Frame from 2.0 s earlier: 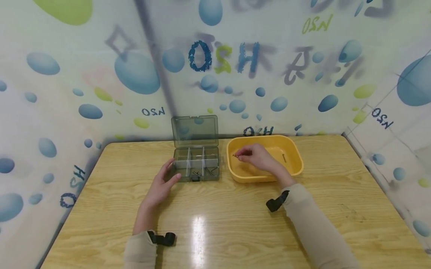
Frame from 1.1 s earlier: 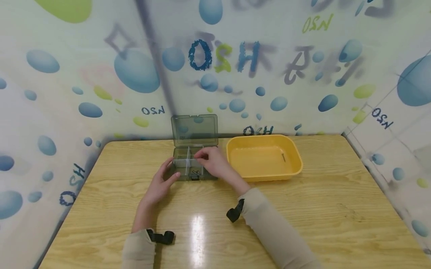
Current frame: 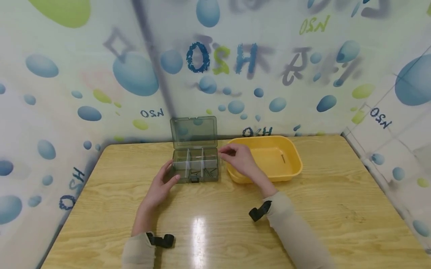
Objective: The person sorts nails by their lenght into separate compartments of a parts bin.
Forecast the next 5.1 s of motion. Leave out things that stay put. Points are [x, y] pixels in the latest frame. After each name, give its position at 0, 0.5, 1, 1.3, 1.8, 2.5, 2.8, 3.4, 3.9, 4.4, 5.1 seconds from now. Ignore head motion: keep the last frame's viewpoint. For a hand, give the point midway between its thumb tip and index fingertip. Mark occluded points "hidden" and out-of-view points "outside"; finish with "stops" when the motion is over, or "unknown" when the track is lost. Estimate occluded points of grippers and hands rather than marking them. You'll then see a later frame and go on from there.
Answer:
small dark nail: [283, 158] hidden hidden hidden hidden hidden hidden hidden hidden [249, 158] [205, 159]
right hand: [216, 154] [253, 147] [279, 145] [276, 150] [276, 154] [278, 158] [274, 157] [268, 160] [259, 161] [245, 159] [204, 160]

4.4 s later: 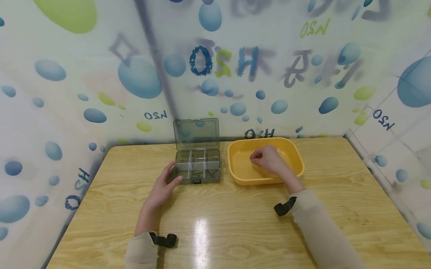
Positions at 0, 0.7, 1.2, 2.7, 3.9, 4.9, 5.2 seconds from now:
small dark nail: [251, 159] [208, 160] [194, 164] hidden hidden hidden hidden
right hand: [247, 160] [206, 162] [192, 165] [214, 148] [212, 132] [206, 140] [203, 150]

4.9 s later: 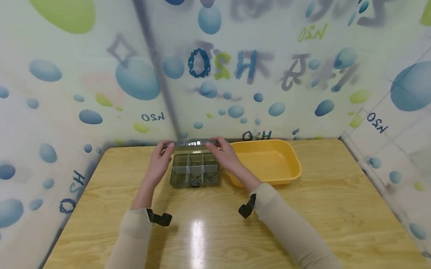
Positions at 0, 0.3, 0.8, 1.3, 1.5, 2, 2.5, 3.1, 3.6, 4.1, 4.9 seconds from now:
left hand: [169, 143] [171, 152] [174, 166] [176, 167] [176, 167] [176, 166] [180, 171] stops
right hand: [204, 142] [201, 152] [201, 168] [200, 173] [200, 173] [196, 176] [196, 175] [197, 175] [196, 177] [195, 171] [195, 168]

